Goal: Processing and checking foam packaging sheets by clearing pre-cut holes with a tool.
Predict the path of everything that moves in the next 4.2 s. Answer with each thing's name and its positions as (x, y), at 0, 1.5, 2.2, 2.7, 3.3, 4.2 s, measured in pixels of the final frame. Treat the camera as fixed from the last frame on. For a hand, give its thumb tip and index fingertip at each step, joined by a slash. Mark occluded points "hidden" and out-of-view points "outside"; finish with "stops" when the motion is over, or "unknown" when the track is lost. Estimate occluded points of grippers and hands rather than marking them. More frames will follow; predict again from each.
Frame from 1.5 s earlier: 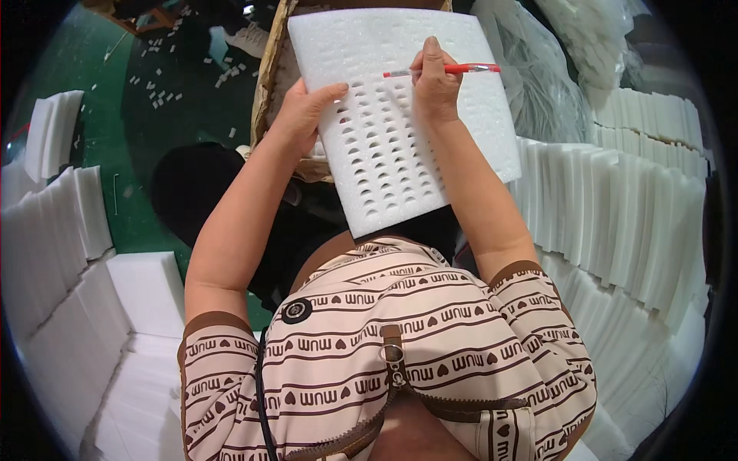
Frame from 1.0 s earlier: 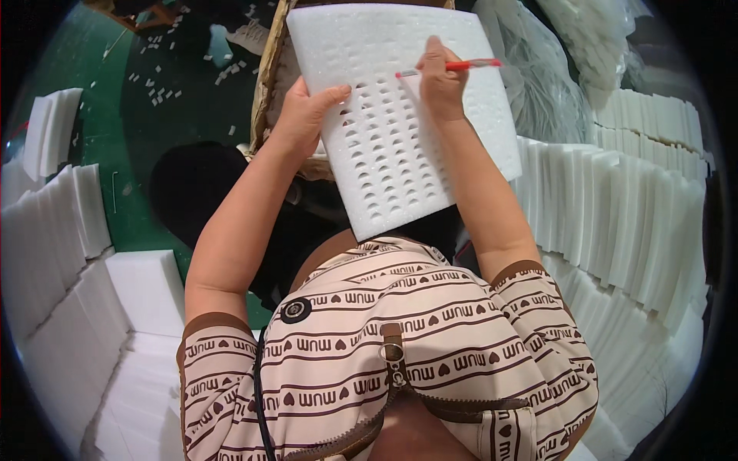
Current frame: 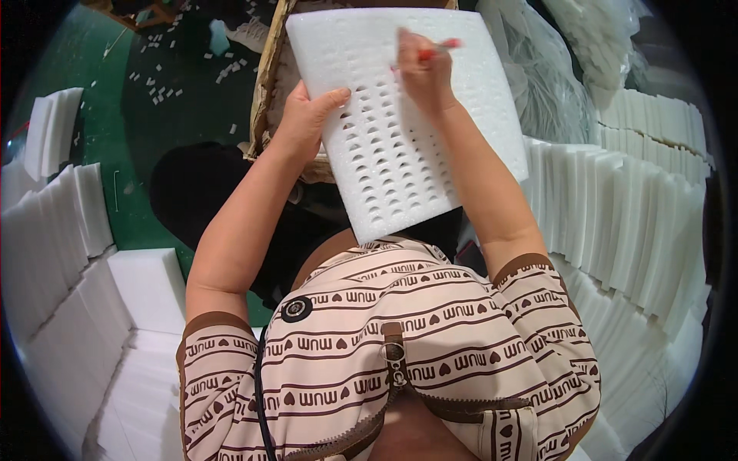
red pen: (427, 54) (434, 65) (404, 59) (446, 59) (399, 58) (472, 62)
left hand: (349, 96)/(342, 80) (359, 104)/(350, 83) stops
right hand: (396, 39)/(403, 67) (404, 46)/(395, 71) (363, 46)/(366, 73) (419, 33)/(405, 61) (379, 49)/(387, 73) (413, 36)/(409, 60)

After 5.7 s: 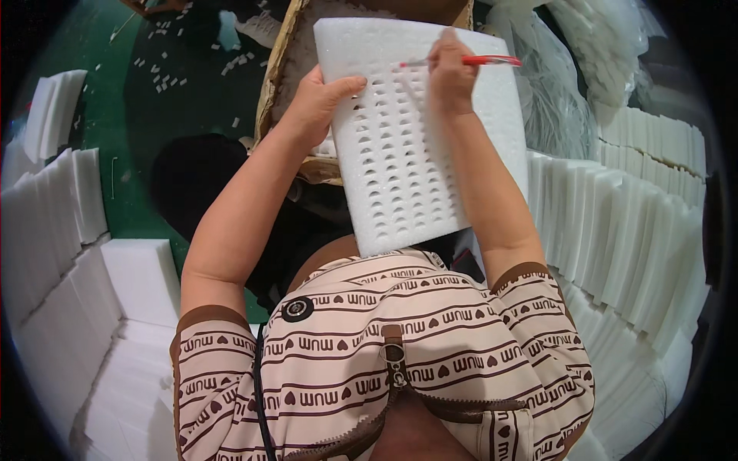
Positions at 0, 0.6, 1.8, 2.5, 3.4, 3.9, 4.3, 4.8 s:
white perforated foam sheet: hidden (427, 122) (426, 120) (400, 37) (476, 16) (401, 34) (389, 62) (391, 69)
red pen: (461, 61) (414, 65) (407, 66) (520, 131) (580, 135) (519, 68) (493, 60) (469, 71)
right hand: (431, 30)/(417, 56) (386, 49)/(389, 70) (364, 53)/(368, 71) (541, 109)/(504, 91) (562, 120)/(555, 99) (508, 54)/(499, 57) (475, 35)/(466, 56) (436, 49)/(442, 73)

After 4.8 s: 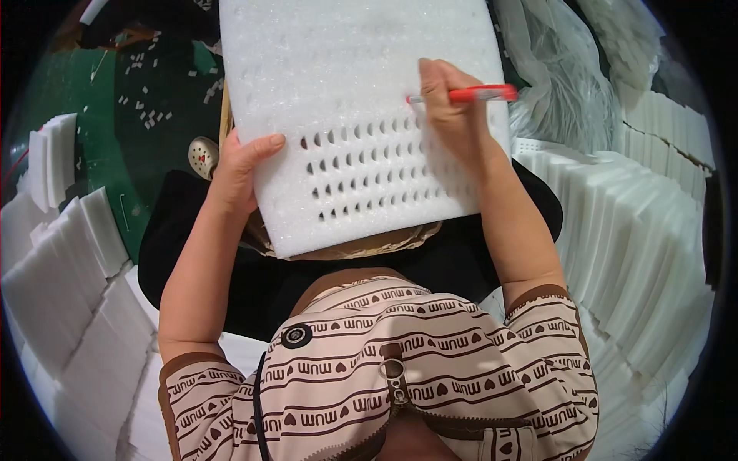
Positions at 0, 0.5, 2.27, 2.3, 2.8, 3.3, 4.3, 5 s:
white perforated foam sheet: (364, 104) (371, 106) (388, 96) (390, 95) (393, 96) (395, 92) (400, 85) (399, 86)
red pen: (462, 96) (437, 100) (480, 101) (473, 98) (440, 107) (411, 113) (404, 112) (442, 100)
left hand: (284, 143)/(281, 118) (284, 138)/(277, 113) (308, 125)/(300, 101) (309, 125)/(301, 100) (313, 126)/(307, 96) (320, 122)/(311, 92) (332, 124)/(321, 89) (333, 117)/(317, 88)
right hand: (418, 71)/(429, 100) (414, 76)/(434, 105) (439, 70)/(438, 102) (445, 71)/(442, 100) (393, 83)/(398, 104) (373, 84)/(383, 103) (359, 80)/(381, 101) (396, 75)/(394, 102)

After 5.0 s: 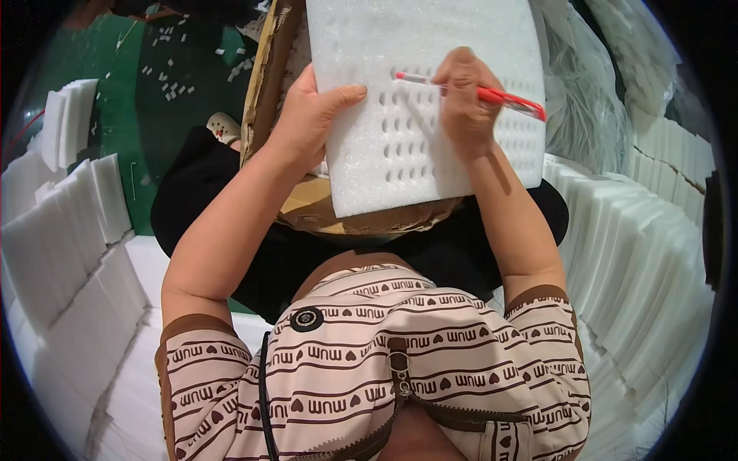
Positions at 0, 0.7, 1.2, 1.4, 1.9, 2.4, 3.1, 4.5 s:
white perforated foam sheet: (430, 76) (446, 80) (452, 81) (444, 80) (443, 78) (440, 75) (442, 81) (440, 73)
red pen: (470, 91) (456, 80) (417, 93) (467, 83) (458, 87) (476, 89) (467, 106) (457, 135)
left hand: (367, 96)/(352, 69) (389, 107)/(378, 77) (392, 116)/(381, 78) (385, 113)/(375, 77) (384, 114)/(376, 76) (376, 107)/(372, 77) (353, 75)/(372, 74) (348, 72)/(367, 75)
right hand: (431, 64)/(427, 88) (435, 44)/(424, 78) (397, 63)/(404, 87) (424, 61)/(425, 81) (404, 70)/(408, 93) (451, 58)/(439, 97) (419, 88)/(425, 111) (420, 108)/(426, 133)

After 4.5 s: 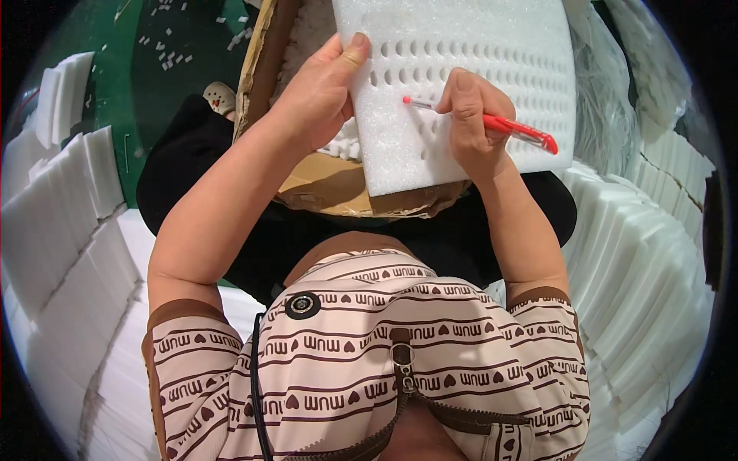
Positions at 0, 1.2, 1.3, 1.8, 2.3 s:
white perforated foam sheet: (464, 52) (459, 51) (457, 48) (463, 46) (487, 27)
red pen: (480, 119) (421, 126) (465, 112) (444, 108) (505, 82)
left hand: (364, 41)/(383, 47) (363, 46)/(377, 47) (360, 44)/(375, 46) (368, 38)/(383, 41) (398, 105)/(398, 83)
right hand: (442, 86)/(446, 113) (392, 89)/(403, 115) (431, 81)/(432, 116) (395, 79)/(404, 104) (485, 39)/(465, 69)

